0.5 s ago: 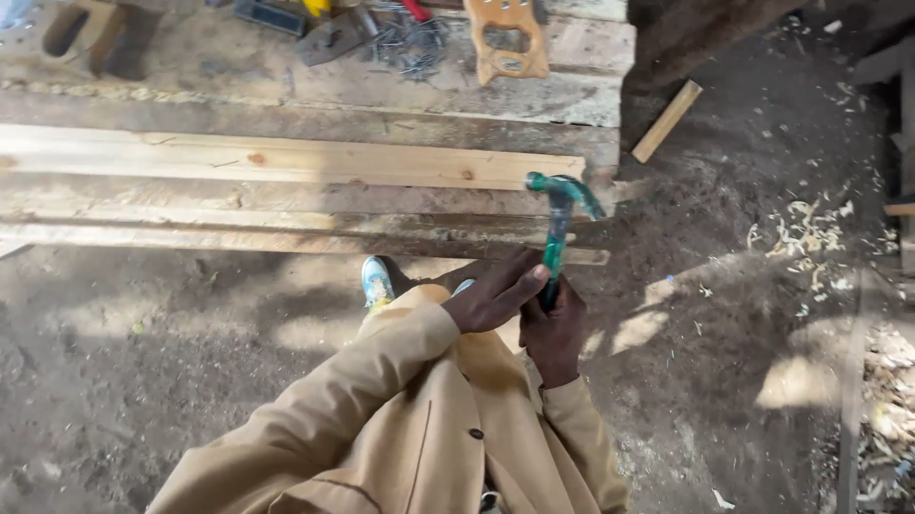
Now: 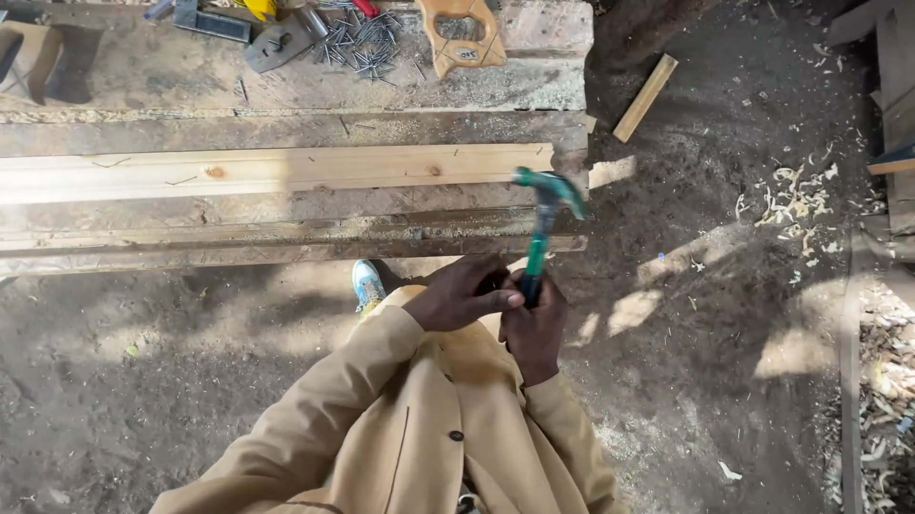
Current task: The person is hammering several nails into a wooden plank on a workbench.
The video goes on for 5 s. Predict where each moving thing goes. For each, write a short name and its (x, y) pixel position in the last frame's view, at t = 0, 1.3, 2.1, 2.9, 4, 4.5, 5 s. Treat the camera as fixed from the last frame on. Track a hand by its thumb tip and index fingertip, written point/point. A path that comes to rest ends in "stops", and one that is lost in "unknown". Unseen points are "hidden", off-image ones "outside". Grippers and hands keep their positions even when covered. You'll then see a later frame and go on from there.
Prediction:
green claw hammer: (539, 240) (588, 205) (567, 199) (567, 195) (393, 134) (292, 102) (292, 102)
left hand: (513, 291)/(510, 287) (545, 159)/(546, 167) (543, 160)/(544, 163) (540, 162)/(538, 168) (352, 257)/(364, 241) unknown
right hand: (512, 283)/(509, 292) (572, 253)/(594, 204) (554, 248)/(577, 202) (555, 250)/(573, 199) (421, 174)/(416, 125) (303, 18)/outside outside

